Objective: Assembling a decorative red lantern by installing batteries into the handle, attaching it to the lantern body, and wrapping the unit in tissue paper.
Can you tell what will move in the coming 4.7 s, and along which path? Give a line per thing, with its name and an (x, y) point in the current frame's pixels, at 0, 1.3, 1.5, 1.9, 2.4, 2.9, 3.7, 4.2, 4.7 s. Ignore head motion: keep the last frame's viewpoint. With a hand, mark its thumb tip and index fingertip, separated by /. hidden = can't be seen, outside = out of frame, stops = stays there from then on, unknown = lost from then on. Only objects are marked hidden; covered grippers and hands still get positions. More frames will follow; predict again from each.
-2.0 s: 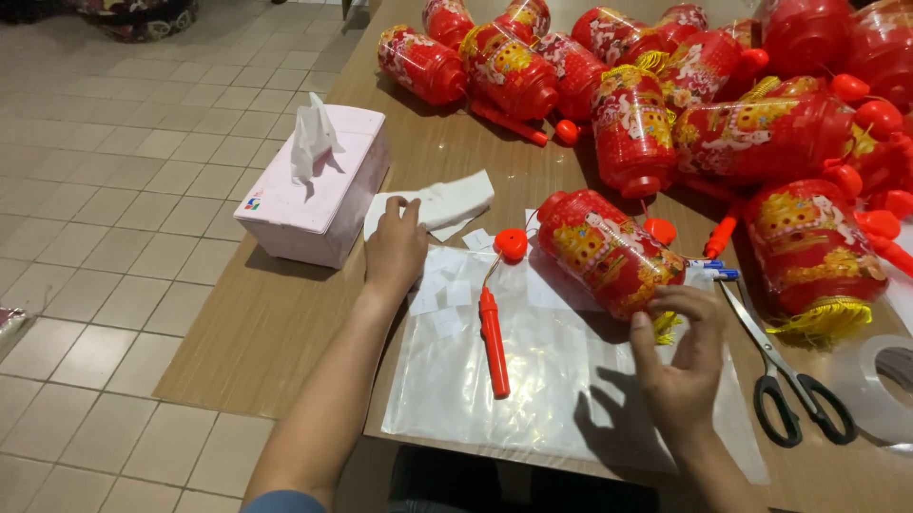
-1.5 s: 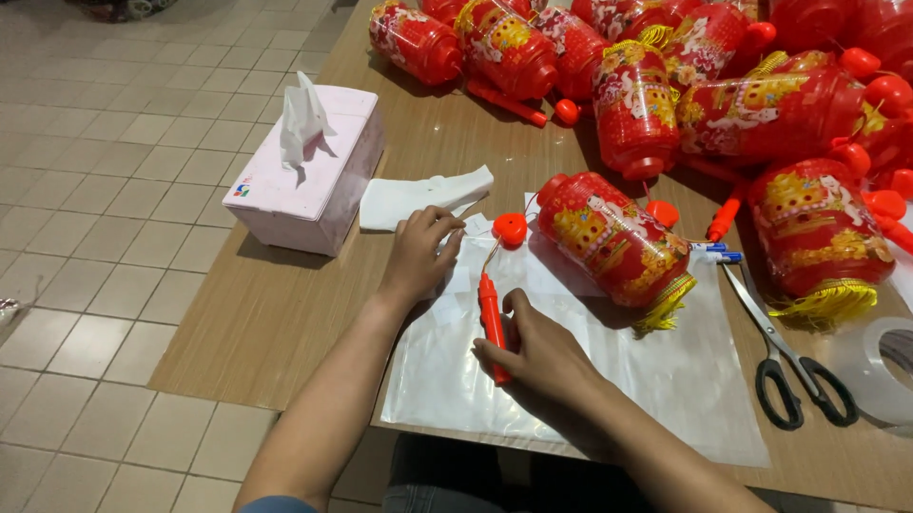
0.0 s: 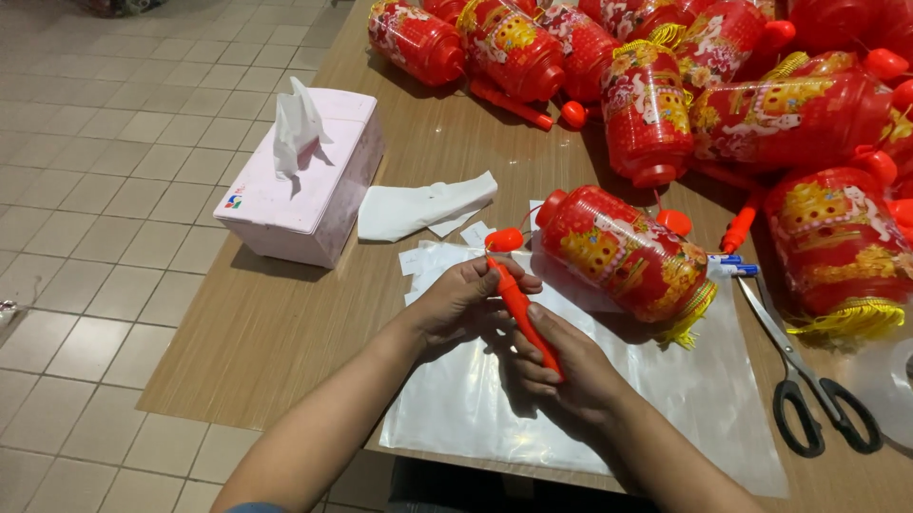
red plastic lantern handle: (531, 331) (526, 319) (530, 309) (534, 304) (526, 299) (546, 287) (519, 311) (518, 311) (490, 294)
red handle cap: (501, 275) (497, 265) (497, 266) (497, 266) (489, 261) (451, 236) hidden hidden (519, 295)
left hand: (502, 270)/(521, 277) (501, 254)/(513, 264) (505, 252)/(515, 264) (501, 255)/(510, 265) (494, 243)/(504, 251) (453, 223)/(467, 235) (523, 285)/(552, 298) (515, 283)/(532, 296) (488, 265)/(501, 286)
right hand: (532, 308)/(501, 318) (519, 300)/(522, 338) (514, 312)/(520, 314) (521, 321)/(540, 308) (518, 311)/(514, 300) (542, 305)/(553, 287) (511, 341)/(493, 302) (513, 355)/(493, 328) (754, 276)/(745, 257)

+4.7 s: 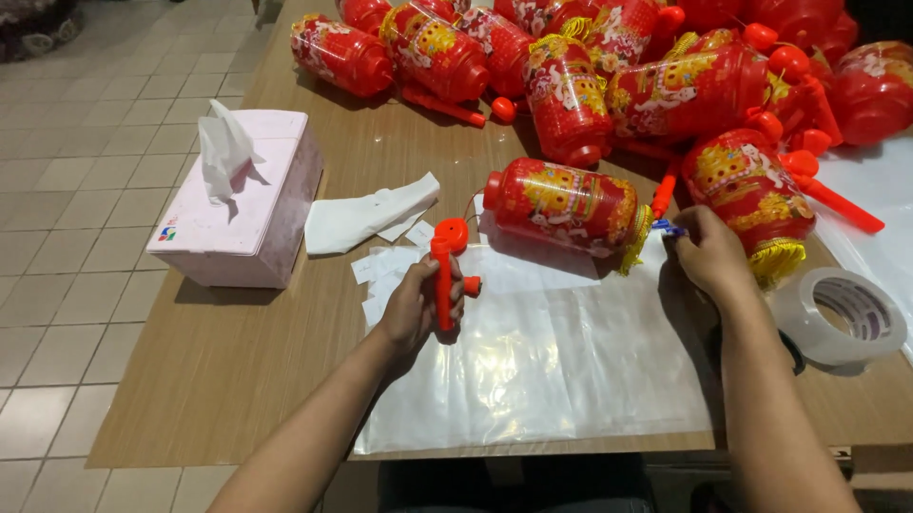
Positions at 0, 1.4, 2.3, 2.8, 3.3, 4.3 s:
red plastic lantern handle: (444, 289) (464, 300) (450, 290) (450, 291) (464, 294) (424, 270)
blue and white battery: (662, 225) (474, 251) hidden hidden hidden hidden
blue and white battery: (672, 232) (672, 232) (667, 210) (664, 198) (496, 239) (411, 232)
left hand: (438, 262)/(454, 280) (473, 284)/(483, 292) (451, 276)/(466, 282) (453, 275)/(466, 281) (466, 289)/(479, 290) (418, 258)/(438, 252)
right hand: (682, 238)/(673, 222) (473, 264)/(477, 224) (653, 223)/(646, 214) (663, 204)/(667, 197) (509, 238)/(512, 207) (464, 291)/(472, 259)

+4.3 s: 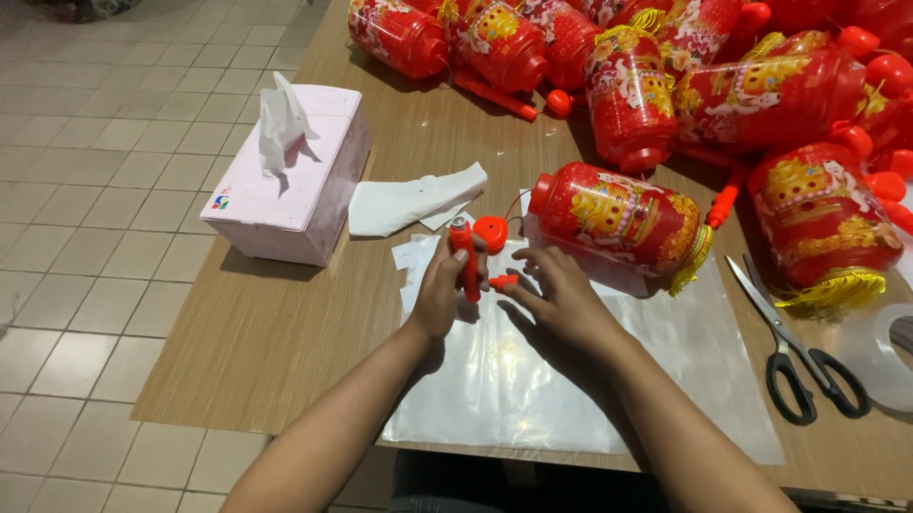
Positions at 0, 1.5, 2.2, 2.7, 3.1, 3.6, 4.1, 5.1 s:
red plastic lantern handle: (466, 265) (503, 273) (504, 276) (502, 282) (510, 282) (508, 285) stops
red handle cap: (504, 282) (552, 268) (555, 268) (546, 279) stops
blue and white battery: (458, 225) (533, 267) (536, 270) hidden hidden hidden hidden hidden
left hand: (463, 252)/(483, 248) (515, 290)/(517, 264) (507, 302)/(516, 263) (509, 309)/(518, 272) (513, 312)/(523, 276) (521, 304)/(522, 277) (523, 302)/(513, 295) (517, 297)/(522, 282)
right hand: (505, 290)/(515, 258) (546, 285)/(536, 251) (548, 286)/(542, 261) (541, 296)/(531, 269) (540, 285)/(531, 273) (538, 292)/(534, 265) (537, 299)/(531, 273) (531, 288)/(524, 273)

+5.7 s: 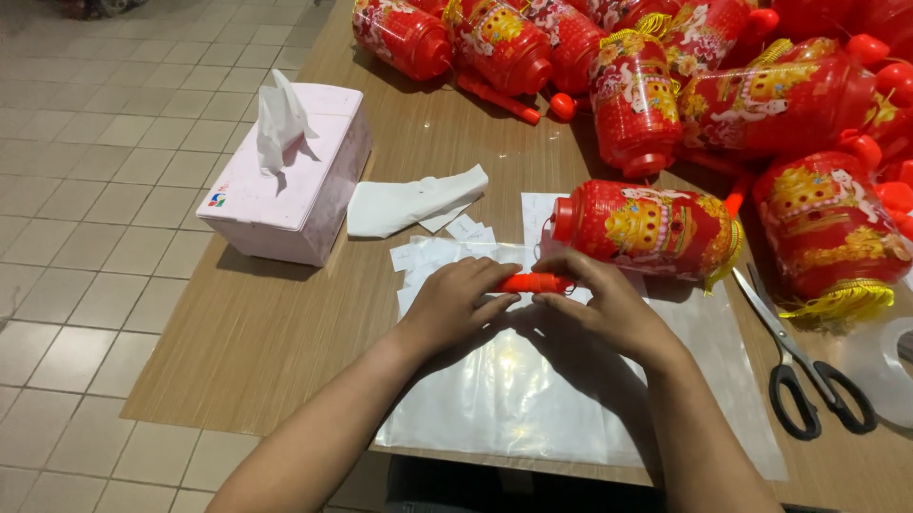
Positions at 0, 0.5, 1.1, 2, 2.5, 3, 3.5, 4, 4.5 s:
red plastic lantern handle: (506, 284) (509, 280) (503, 288) (508, 283) (509, 278) (510, 290) (511, 291) (510, 282) (509, 303)
left hand: (514, 299)/(517, 272) (518, 293)/(513, 267) (497, 289)/(489, 306) (508, 295)/(514, 296) (517, 294)/(513, 273) (511, 299)/(516, 293) (509, 302)/(519, 303) (507, 299)/(506, 270) (506, 306)/(488, 329)
right hand: (541, 304)/(535, 268) (540, 299)/(535, 271) (539, 302)/(534, 277) (545, 290)/(540, 264) (550, 296)/(543, 260) (546, 285)/(542, 278) (549, 289)/(543, 276) (543, 294)/(537, 272) (538, 306)/(532, 298)

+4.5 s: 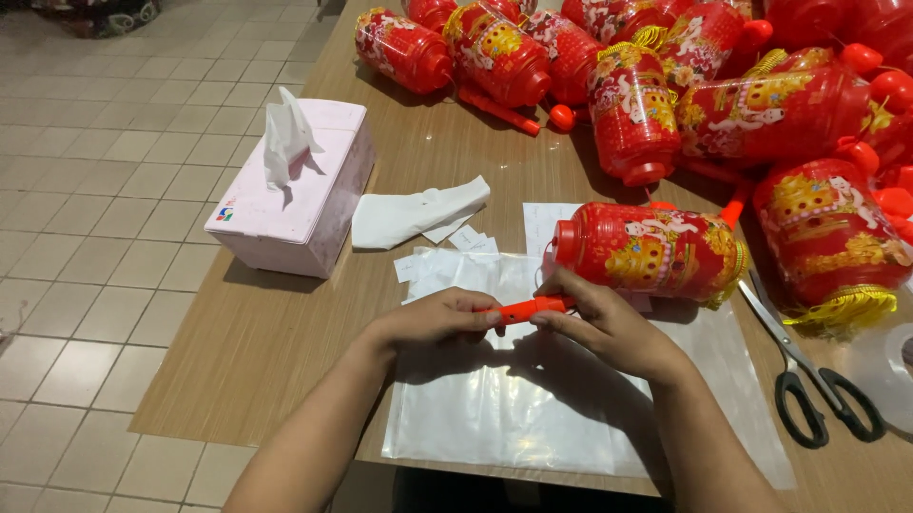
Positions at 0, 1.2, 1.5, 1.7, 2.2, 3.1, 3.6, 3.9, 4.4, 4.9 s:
red lantern with gold tassel: (649, 254) (649, 254) (649, 254) (649, 254) (634, 240) (504, 228) (499, 183) (499, 183) (514, 184) (536, 192)
red plastic lantern handle: (511, 313) (515, 311) (526, 303) (511, 277) (452, 237) (535, 321) (530, 265) (570, 312) (537, 302) (541, 294)
red handle cap: (552, 305) (563, 297) (573, 286) (553, 248) (472, 193) (583, 308) (541, 219) (568, 242) (513, 268) (506, 262)
left hand: (507, 317)/(490, 340) (516, 330)/(506, 319) (528, 319)/(518, 293) (515, 297)/(505, 283) (449, 257)/(460, 263) (542, 341)/(541, 322) (537, 295)/(533, 277) (525, 259)/(521, 251) (521, 267)/(532, 266) (523, 258)/(535, 257)
right hand: (540, 317)/(534, 309) (547, 301)/(541, 300) (550, 286)/(550, 291) (606, 245)/(606, 232) (663, 251)/(650, 297) (563, 261)/(548, 278) (536, 275)/(527, 268) (570, 288)/(540, 272) (518, 321)/(518, 317) (525, 312)/(532, 295)

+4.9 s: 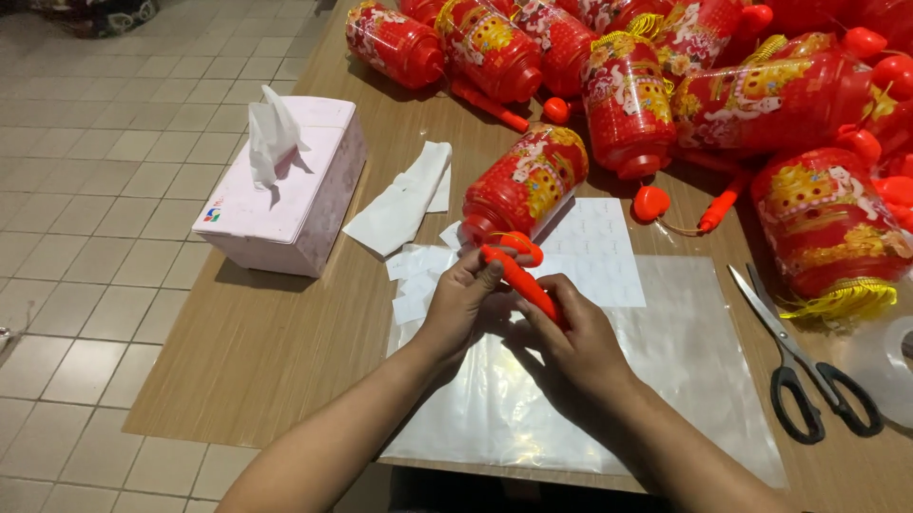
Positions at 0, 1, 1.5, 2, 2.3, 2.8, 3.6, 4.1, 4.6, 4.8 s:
red lantern with gold tassel: (525, 187) (510, 179) (510, 179) (510, 179) (510, 179) (501, 174) (521, 191) (521, 198) (512, 198) (509, 197)
red plastic lantern handle: (531, 291) (529, 322) (528, 302) (531, 343) (520, 355) (547, 330) (592, 313) (605, 294) (573, 307) (574, 306)
red handle cap: (495, 258) (505, 274) (505, 275) (492, 298) (485, 336) (516, 309) (566, 256) (595, 229) (558, 248) (561, 244)
left hand: (511, 254)/(524, 253) (519, 272)/(524, 271) (526, 281)/(524, 269) (458, 232)/(515, 253) (464, 236)/(497, 230) (415, 215)/(465, 210) (466, 261)/(464, 237) (500, 267)/(501, 250) (467, 240)/(462, 232) (449, 231)/(445, 227)
right hand: (516, 308)/(523, 292) (519, 309)/(491, 305) (533, 305)/(512, 312) (516, 318)/(482, 316) (506, 345)/(485, 359) (521, 320)/(539, 346) (584, 270)/(562, 307) (624, 244)/(580, 281) (576, 263)/(547, 298) (578, 265)/(551, 293)

